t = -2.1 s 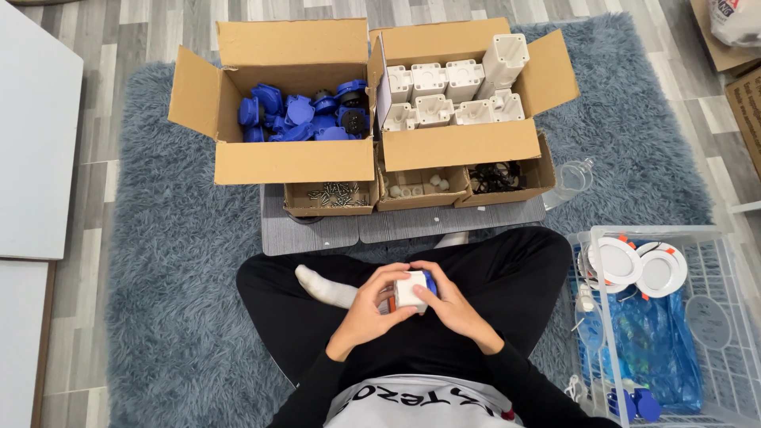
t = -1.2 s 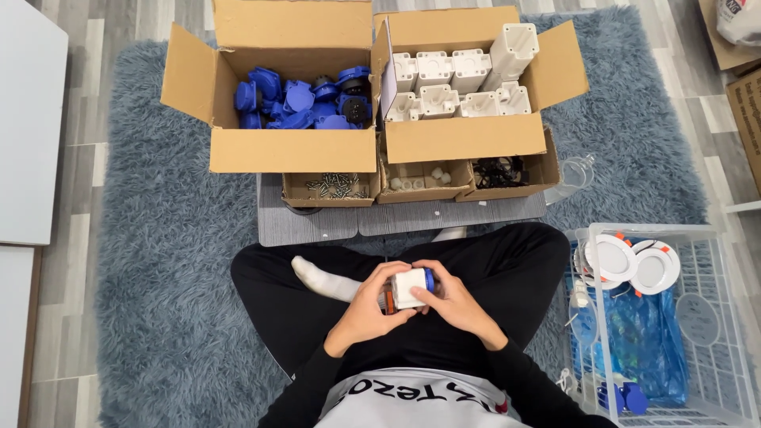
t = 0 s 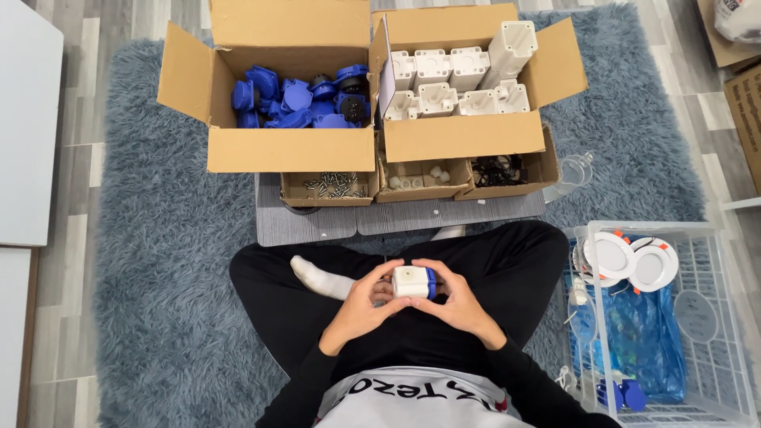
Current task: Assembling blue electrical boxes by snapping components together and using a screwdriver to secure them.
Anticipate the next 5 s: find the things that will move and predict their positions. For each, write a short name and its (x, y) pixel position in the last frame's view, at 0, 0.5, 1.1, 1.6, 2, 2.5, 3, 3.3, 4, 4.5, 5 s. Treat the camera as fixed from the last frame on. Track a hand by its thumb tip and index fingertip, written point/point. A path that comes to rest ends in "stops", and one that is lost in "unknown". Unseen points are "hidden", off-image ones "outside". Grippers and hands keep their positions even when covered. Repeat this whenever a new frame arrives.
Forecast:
assembled blue and white socket box: (414, 282) (591, 295) (672, 384) (651, 391) stops
blue flip-lid socket: (296, 95) (296, 95) (296, 95) (296, 95) (296, 95) (296, 95) (303, 88) (306, 85) (303, 111) (369, 231) (387, 225)
left hand: (408, 304)/(401, 261) (378, 276)/(375, 250) (373, 275)/(371, 260) (376, 277)/(374, 264) (380, 280)/(378, 266) (347, 145)/(347, 130) (332, 106)/(320, 68) (327, 105)/(313, 69) (310, 131)/(296, 94) (372, 240)/(373, 245) (386, 235)/(390, 237)
right hand: (411, 303)/(413, 263) (586, 316)/(603, 277) (663, 389)/(673, 366) (644, 394)/(641, 374) (630, 366)/(642, 374) (564, 259)/(569, 256) (510, 238)/(517, 231) (510, 237)/(518, 231) (527, 227)/(529, 222) (494, 170)/(495, 175) (466, 171)/(480, 178)

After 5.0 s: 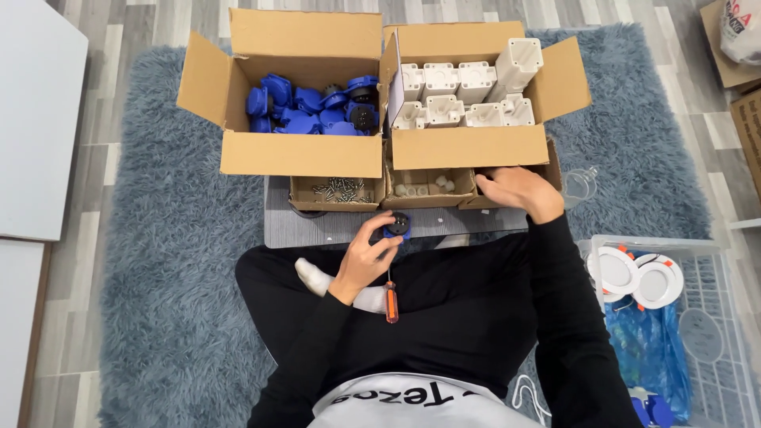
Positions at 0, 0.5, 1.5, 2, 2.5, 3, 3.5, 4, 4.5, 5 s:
black rubber gasket: hidden (494, 178) (421, 252) (407, 255) (405, 248) (409, 236) (404, 226) stops
left hand: (395, 237)/(399, 239) (400, 239)/(402, 238) (417, 257)/(421, 254) (396, 257)/(400, 259) (391, 251)/(396, 254) (393, 237)/(399, 238) (390, 231)/(395, 232) (392, 230)/(395, 231) (391, 232)/(393, 234) (405, 247)/(390, 224)
right hand: (474, 176)/(487, 183) (488, 178)/(495, 175) (433, 244)/(422, 255) (420, 255)/(418, 251) (419, 251)/(417, 250) (418, 235)/(417, 233) (415, 228)/(414, 224) (412, 227)/(411, 225) (412, 233)/(412, 232) (414, 235)/(412, 234)

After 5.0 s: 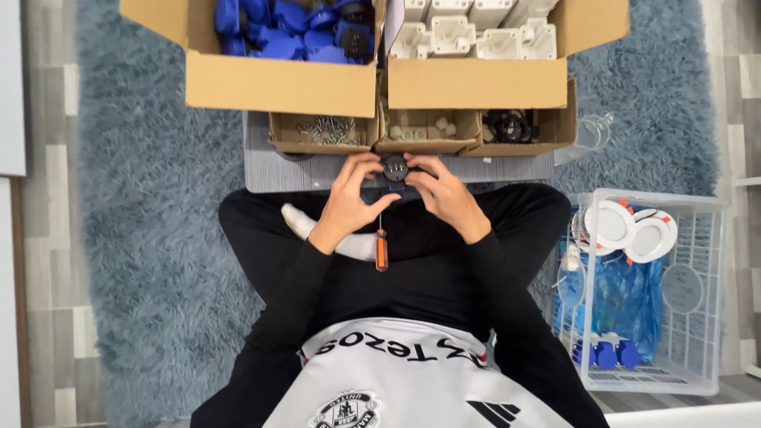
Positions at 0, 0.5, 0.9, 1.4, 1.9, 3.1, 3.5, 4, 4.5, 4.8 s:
blue flip-lid socket: (395, 171) (390, 177) (390, 179) (392, 200) (366, 227) (407, 238) (405, 234) (387, 234) (342, 228) (348, 235)
black rubber gasket: (395, 176) (393, 182) (393, 184) (392, 200) (367, 224) hidden hidden hidden hidden hidden
white plastic housing: (534, 6) (534, 6) (534, 6) (534, 6) outside (417, 234) (416, 231) (396, 232) (357, 219) (361, 225)
left hand: (398, 193)/(383, 167) (398, 195)/(381, 157) (395, 197)/(379, 163) (394, 219)/(381, 173) (367, 245)/(359, 212) (404, 251)/(400, 217) (404, 249)/(401, 213) (388, 246)/(383, 193) (349, 214)/(356, 195) (363, 229)/(362, 205)
right hand: (408, 180)/(406, 179) (405, 186)/(403, 184) (405, 190)/(403, 189) (527, 59)/(533, 42) outside (406, 250)/(404, 211) (405, 246)/(403, 209) (384, 247)/(387, 209) (376, 207)/(382, 168) (400, 128)/(412, 105)

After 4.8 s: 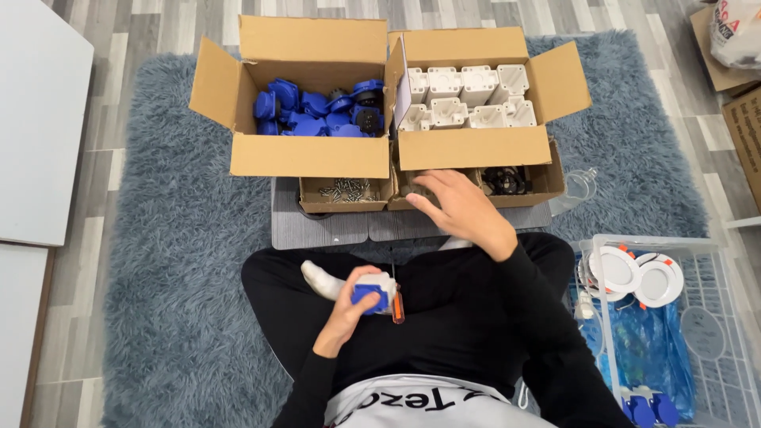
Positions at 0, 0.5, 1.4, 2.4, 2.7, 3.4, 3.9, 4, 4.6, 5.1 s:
blue flip-lid socket: (369, 297) (372, 302) (361, 292) (370, 292) (376, 292) (384, 293) (403, 301) (406, 300) (393, 250) (409, 231)
white plastic housing: (379, 289) (383, 294) (374, 287) (382, 285) (385, 286) (392, 284) (402, 284) (404, 284) (396, 253) (408, 237)
small white threaded plug: hidden hidden hidden (437, 248) (408, 286) (410, 287) (417, 286) (418, 284) hidden hidden
left hand: (380, 294)/(378, 272) (386, 309)/(380, 284) (377, 289)/(368, 277) (390, 289)/(380, 272) (394, 290)/(384, 273) (404, 294)/(391, 275) (425, 309)/(402, 279) (428, 307)/(405, 276) (427, 281)/(395, 238) (426, 250)/(406, 214)
right hand: (410, 200)/(418, 182) (409, 190)/(411, 197) (413, 187)/(422, 202) (435, 257)/(432, 242) (410, 297)/(404, 288) (417, 290)/(412, 287) (415, 290)/(412, 282) (416, 285)/(410, 278) (413, 303)/(396, 293) (400, 301)/(389, 293)

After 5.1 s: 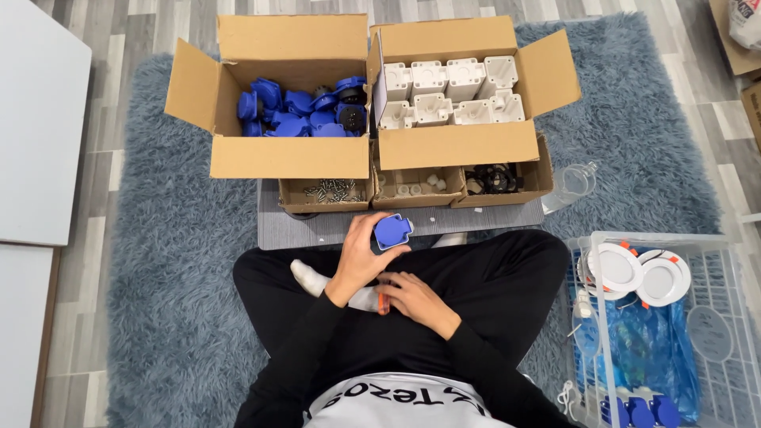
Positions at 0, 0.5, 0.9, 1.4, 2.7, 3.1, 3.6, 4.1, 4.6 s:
orange-handled screwdriver: (383, 298) (446, 268) (453, 228) (382, 204) (424, 207) (437, 210) (439, 219) (460, 209) (477, 174)
small metal screw: hidden hidden hidden hidden (331, 192) (330, 197) (333, 211) (349, 224) (387, 231)
left hand: (409, 249)/(389, 213) (391, 247)/(365, 217) (362, 421)/(390, 412) (382, 385)/(385, 378) (332, 198)/(331, 184) (324, 200)/(326, 193) (323, 210)/(326, 203) (345, 223)/(349, 219) (403, 246)/(388, 220)
right hand: (388, 299)/(377, 292) (443, 270)/(450, 252) (472, 240)/(502, 225) (398, 213)/(402, 197) (460, 203)/(471, 193) (475, 205)/(485, 193) (477, 217)/(487, 202) (486, 205)/(507, 177) (497, 168)/(533, 123)

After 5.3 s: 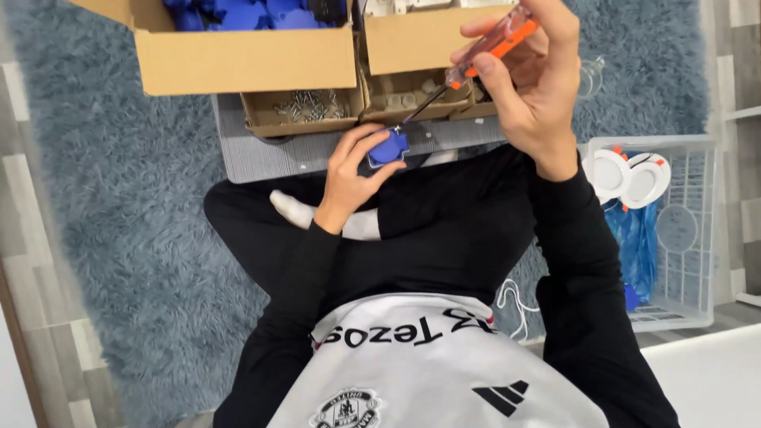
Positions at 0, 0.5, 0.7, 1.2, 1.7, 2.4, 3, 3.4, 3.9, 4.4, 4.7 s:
blue flip-lid socket: (386, 146) (390, 170) stops
white plastic housing: (386, 155) (389, 178) stops
orange-handled screwdriver: (480, 58) (445, 98) (437, 96) (438, 93) (431, 99) (429, 120) (430, 105) (425, 106) (428, 106) (423, 108) (420, 113)
small metal screw: (397, 128) (398, 156) (401, 157) (399, 161) (399, 161) (398, 162) hidden hidden hidden hidden hidden
left hand: (402, 164)/(386, 134) (402, 189)/(389, 159) stops
right hand: (478, 57)/outside (452, 111)/(454, 48) (435, 113)/(444, 50) (408, 103)/(422, 45) (409, 113)/(407, 51) (438, 134)/(402, 86) (406, 110)/(404, 53) (419, 124)/(394, 66) (409, 123)/(389, 50) (402, 122)/(394, 71) (386, 128)/(388, 63)

